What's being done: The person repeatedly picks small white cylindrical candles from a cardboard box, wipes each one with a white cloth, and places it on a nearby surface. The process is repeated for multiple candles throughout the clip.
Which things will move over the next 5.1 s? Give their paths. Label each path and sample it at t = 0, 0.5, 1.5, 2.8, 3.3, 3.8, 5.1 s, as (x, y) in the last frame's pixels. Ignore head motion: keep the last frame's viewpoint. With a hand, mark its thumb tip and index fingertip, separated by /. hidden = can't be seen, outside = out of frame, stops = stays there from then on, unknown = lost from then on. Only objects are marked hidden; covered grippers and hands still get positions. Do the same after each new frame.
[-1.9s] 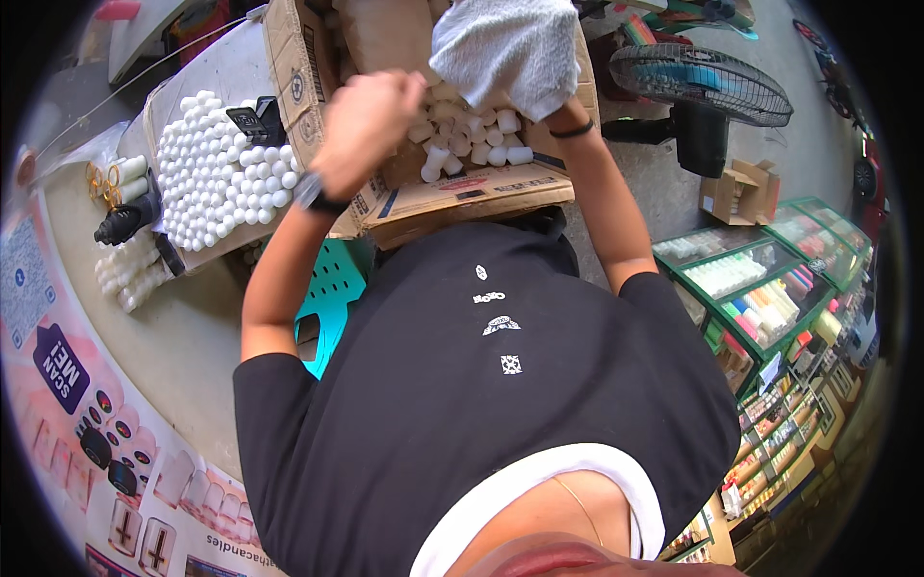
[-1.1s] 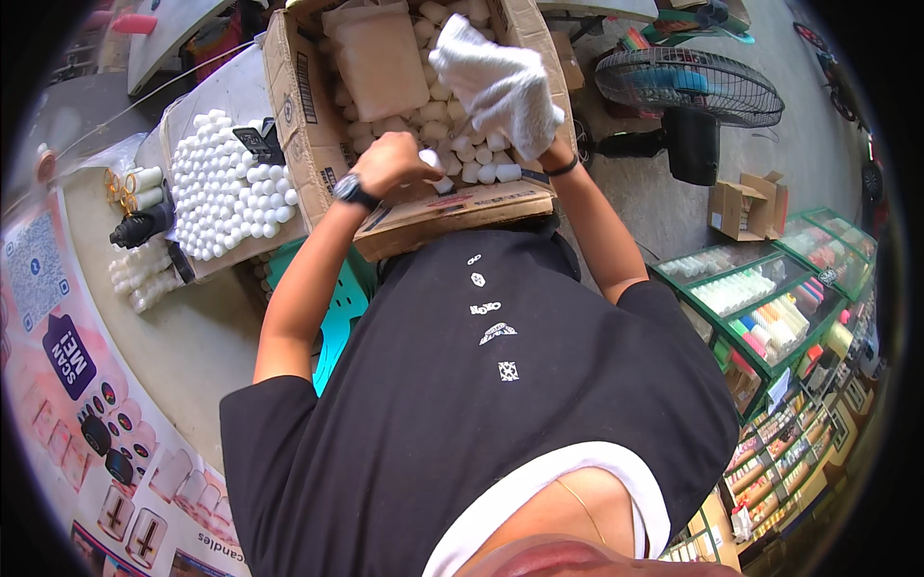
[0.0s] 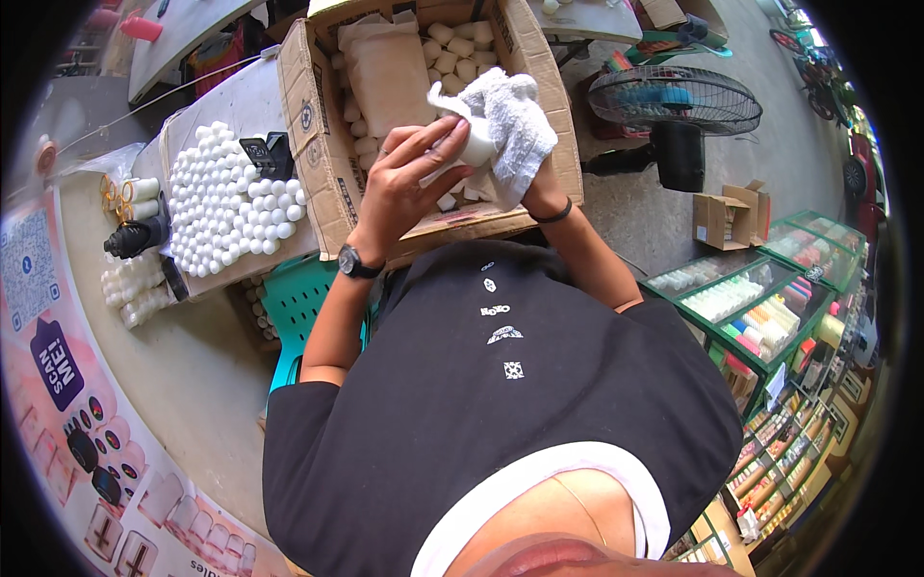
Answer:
white cloth: (511, 127) (501, 95) (495, 107) (476, 120) (441, 141) stops
small white candle: (472, 144) (470, 114) (414, 110) (433, 135) (286, 154) (312, 170) (265, 127)
left hand: (464, 171)/(467, 127) (492, 138)/(457, 106) (391, 96)/(430, 91) (436, 132)/(431, 113) (317, 130)/(297, 135) (331, 149)/(312, 157) (270, 129)/(268, 116)
right hand: (495, 123)/(493, 96) (482, 94)/(493, 62) (481, 86)/(470, 65) (436, 137)/(443, 94) outside outside outside

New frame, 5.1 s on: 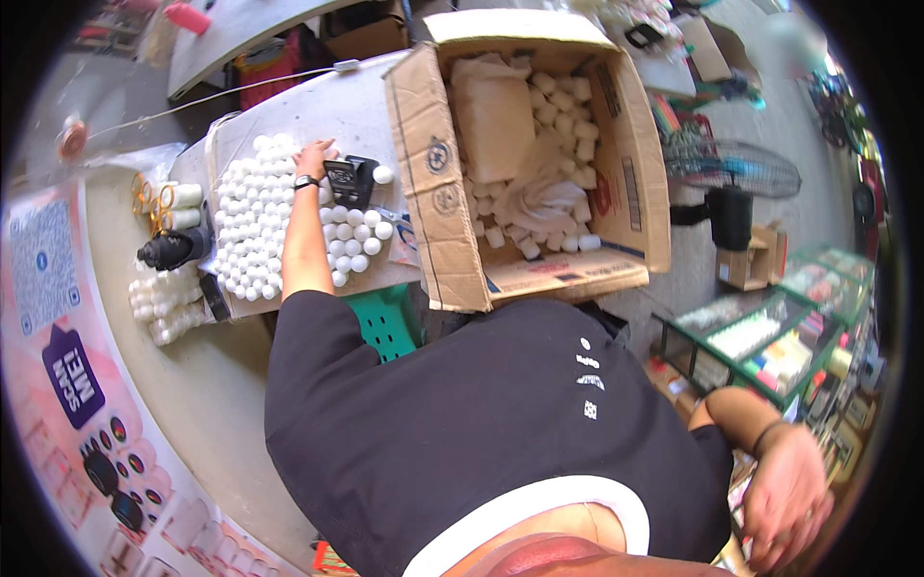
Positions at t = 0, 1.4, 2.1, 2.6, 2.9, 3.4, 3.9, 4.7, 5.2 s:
white cloth: (541, 193) (630, 225) (618, 205) (592, 198) (589, 183) (583, 191) (633, 219) (642, 209) (692, 192)
small white candle: hidden hidden (583, 101) (607, 184) (629, 157) (649, 167) hidden hidden hidden
left hand: (335, 154)/(332, 140) (548, 105)/(550, 90) (592, 125)/(575, 87) (591, 213)/(543, 138) (512, 175)/(553, 180) (532, 207)/(542, 168) (649, 183)/(633, 189) (652, 140)/(626, 168) (704, 187)/(686, 203)
right hand: (756, 555)/(772, 557) (659, 221)/(637, 212) (671, 185)/(642, 166) (649, 166)/(603, 148) (673, 156)/(638, 134) (683, 192)/(661, 147) (635, 225)/(666, 197) (638, 214)/(659, 179) (695, 191)/(696, 182)

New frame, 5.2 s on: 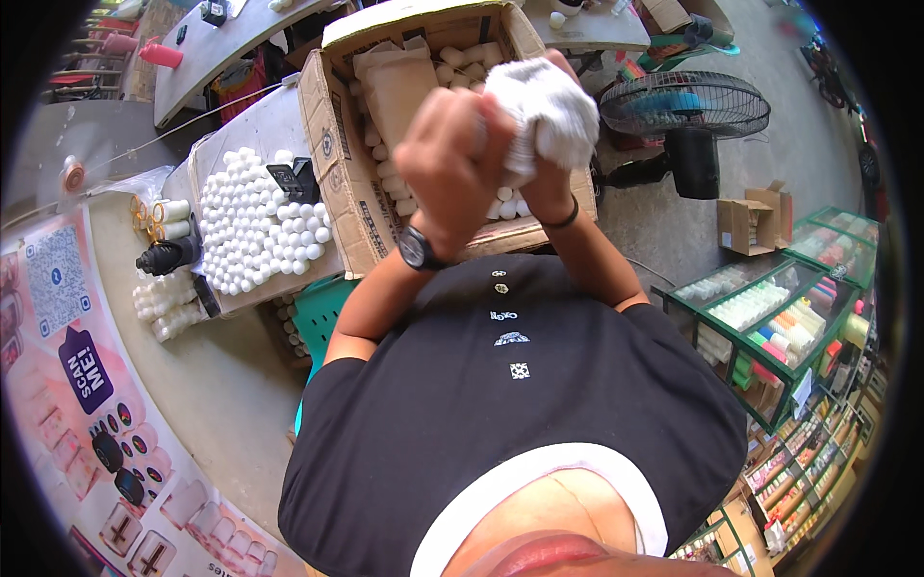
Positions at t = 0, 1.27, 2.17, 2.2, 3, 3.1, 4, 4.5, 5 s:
white cloth: (540, 115) (551, 128) (530, 120) (534, 120) (521, 133) (512, 144) (496, 113) (508, 141) (507, 158)
small white candle: hidden hidden hidden hidden hidden hidden hidden (526, 104) (463, 130)
left hand: (495, 94)/(480, 120) (527, 147)/(521, 115) (506, 158)/(493, 134) (508, 157)/(491, 132) (455, 100)/(455, 113) (456, 83)/(448, 101) (464, 84)/(455, 105) (435, 136)/(408, 103) (487, 145)/(456, 100)
right hand: (502, 105)/(512, 96) (509, 134)/(505, 98) (519, 115)/(507, 93) (515, 117)/(508, 93) (478, 124)/(494, 119) (474, 134)/(490, 128) (479, 98)/(468, 104) (527, 109)/(502, 78) (511, 104)/(471, 99)

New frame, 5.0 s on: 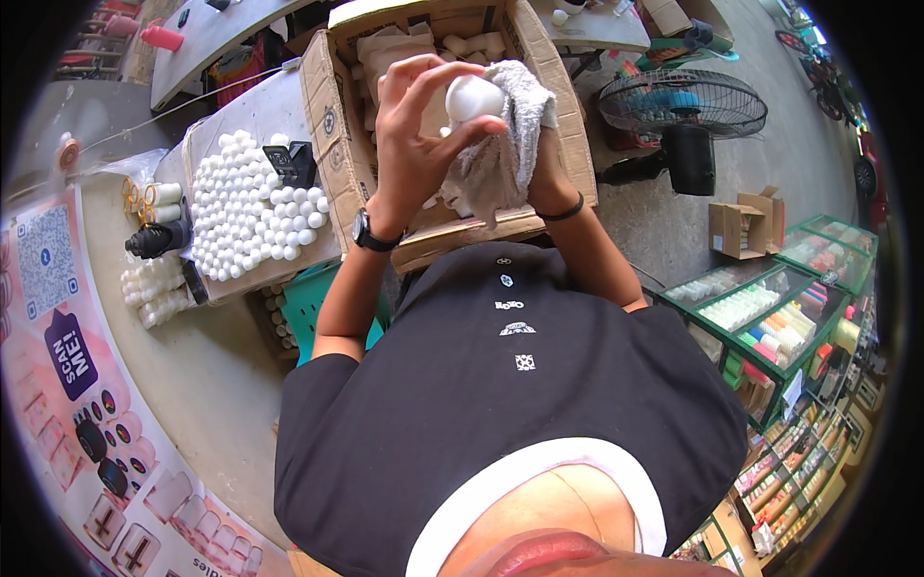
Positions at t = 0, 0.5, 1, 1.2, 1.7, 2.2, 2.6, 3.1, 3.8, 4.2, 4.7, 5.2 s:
white cloth: (513, 137) (495, 122) (455, 133) (472, 128) (432, 165) (461, 138) (455, 160) (450, 125) (525, 182) (515, 179) (536, 154) (518, 154)
small white candle: (474, 102) (423, 120) (423, 138) (439, 145) (399, 133) (393, 152) (237, 171) (271, 132) hidden hidden hidden hidden
small white candle: hidden hidden hidden hidden hidden hidden hidden hidden hidden hidden (490, 106) (497, 144)
left hand: (497, 117)/(468, 73) (371, 102)/(421, 102) (435, 140)/(421, 120) (426, 148)/(425, 127) (370, 122)/(411, 126) (332, 147)/(388, 127) (221, 181)/(234, 176) (275, 134)/(274, 123) (334, 72)/(342, 67) (479, 123)/(488, 106) (495, 119)/(492, 97) (518, 150)/(526, 110)
right hand: (520, 83)/(479, 78) (500, 119)/(474, 94) (422, 130)/(448, 118) (469, 111)/(444, 105) (421, 143)/(424, 124) (466, 105)/(449, 103) (485, 135)/(472, 123) (507, 104)/(494, 90) (546, 144)/(559, 146) (529, 174)/(535, 162) (564, 143)/(550, 130) (532, 111)/(518, 123)

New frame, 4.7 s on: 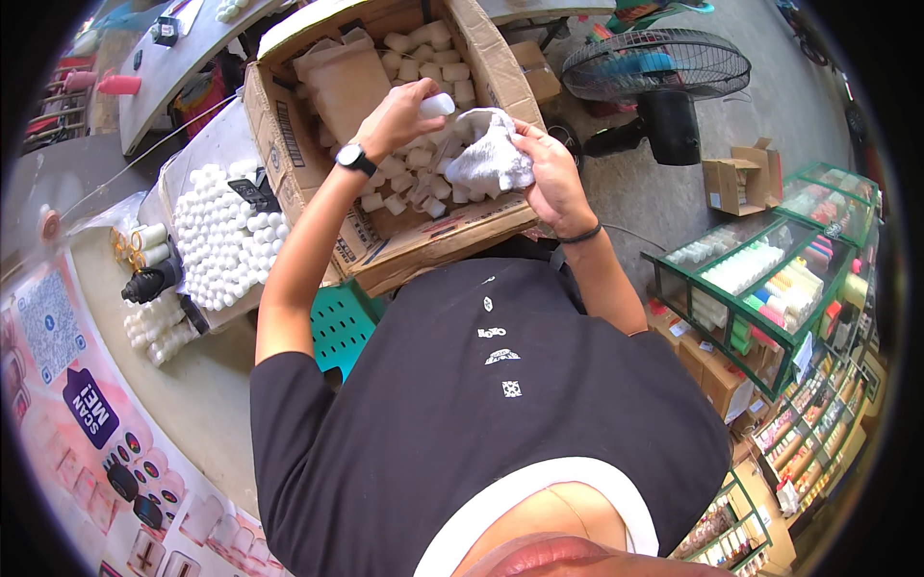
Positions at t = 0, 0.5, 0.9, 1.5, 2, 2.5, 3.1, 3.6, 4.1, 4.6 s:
white cloth: (488, 153) (457, 165) (495, 139) (475, 131) (414, 127) (418, 137) (429, 171) (469, 156) (435, 161) (453, 184)
small white candle: (437, 105) (434, 158) (500, 110) hidden hidden (457, 114) hidden hidden (455, 150) (454, 157)
left hand: (444, 118)/(439, 94) (457, 160)/(457, 116) (475, 199)/(476, 158) (484, 136)/(460, 105) (399, 76)/(424, 89) (336, 113)/(375, 102) (412, 96)/(414, 111) (455, 134)/(428, 146) (366, 98)/(396, 86) (393, 137)/(403, 160)
right hand: (516, 137)/(500, 123) (463, 116)/(456, 128) (529, 102)/(484, 88) (482, 111)/(464, 85) (429, 123)/(430, 119) (467, 101)/(431, 82) (401, 141)/(400, 139) (452, 114)/(434, 127) (423, 156)/(418, 134) (415, 161)/(417, 148)

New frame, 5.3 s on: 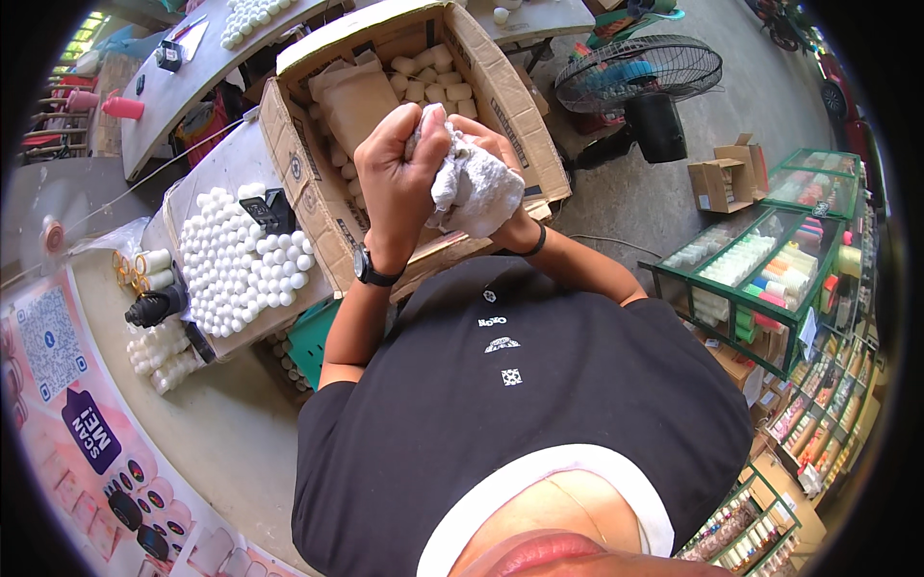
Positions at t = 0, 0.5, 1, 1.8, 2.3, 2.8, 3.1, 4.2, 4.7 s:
white cloth: (471, 183) (494, 178) (506, 174) (503, 166) (487, 156) (499, 162) (492, 171) (505, 160) (498, 169)
small white candle: (478, 161) (474, 170) (502, 150) hidden hidden (495, 126) (501, 132) (488, 141) (499, 145)
left hand: (436, 121)/(420, 145) (459, 171)/(430, 184) (485, 194)/(449, 176) (472, 178)/(457, 151) (469, 168)/(448, 148) (423, 193)/(426, 175) (451, 194)/(418, 167) (456, 166)/(457, 159) (473, 174)/(440, 161)
right hand: (460, 128)/(438, 147) (443, 176)/(448, 159) (449, 186)/(451, 148) (437, 169)/(462, 107) (447, 144)/(459, 129) (474, 110)/(459, 107) (448, 122)/(451, 111) (429, 180)/(471, 115) (461, 150)/(468, 117)

